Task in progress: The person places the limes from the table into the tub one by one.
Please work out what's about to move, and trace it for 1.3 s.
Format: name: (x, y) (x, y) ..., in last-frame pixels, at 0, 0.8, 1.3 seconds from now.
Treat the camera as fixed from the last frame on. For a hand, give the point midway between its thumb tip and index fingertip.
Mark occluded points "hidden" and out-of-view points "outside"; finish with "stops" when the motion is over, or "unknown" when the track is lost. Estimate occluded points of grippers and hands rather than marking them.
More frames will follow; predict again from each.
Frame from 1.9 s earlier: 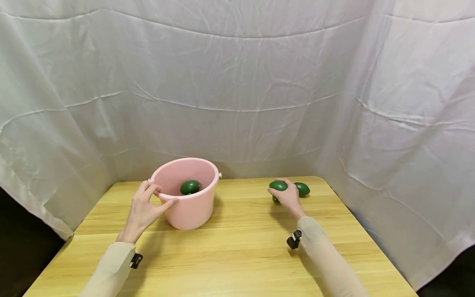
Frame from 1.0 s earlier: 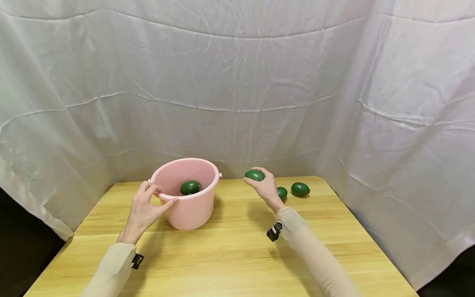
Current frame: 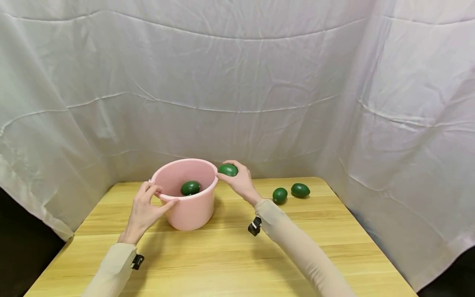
green lime: (228, 170) (207, 167) (195, 170)
right hand: (222, 168) (201, 167) (190, 170)

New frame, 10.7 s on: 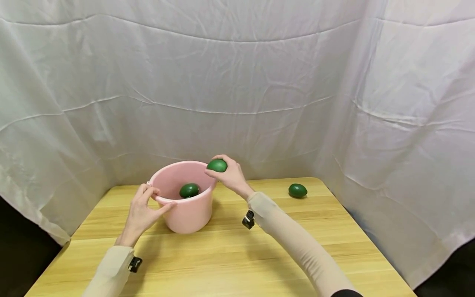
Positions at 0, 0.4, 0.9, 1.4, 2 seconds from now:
green lime: (217, 166) (212, 167) (205, 166) (200, 170) (200, 171)
right hand: (211, 166) (206, 167) (199, 169) (195, 173) (195, 173)

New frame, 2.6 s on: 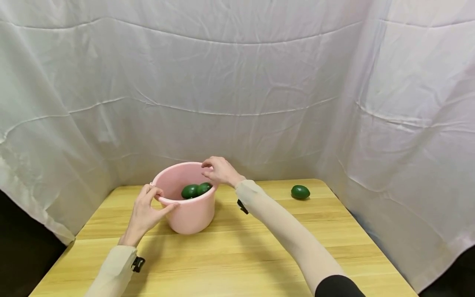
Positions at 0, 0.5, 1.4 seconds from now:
right hand: (203, 169) (212, 167) (229, 179)

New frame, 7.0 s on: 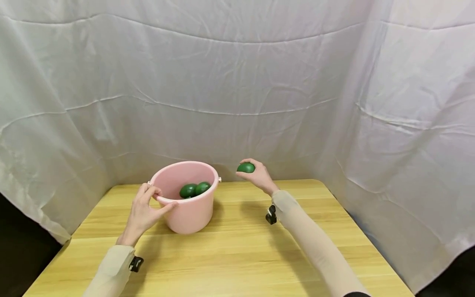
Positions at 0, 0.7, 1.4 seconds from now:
green lime: (246, 167) (228, 163) (210, 164)
right hand: (239, 168) (221, 163) (204, 166)

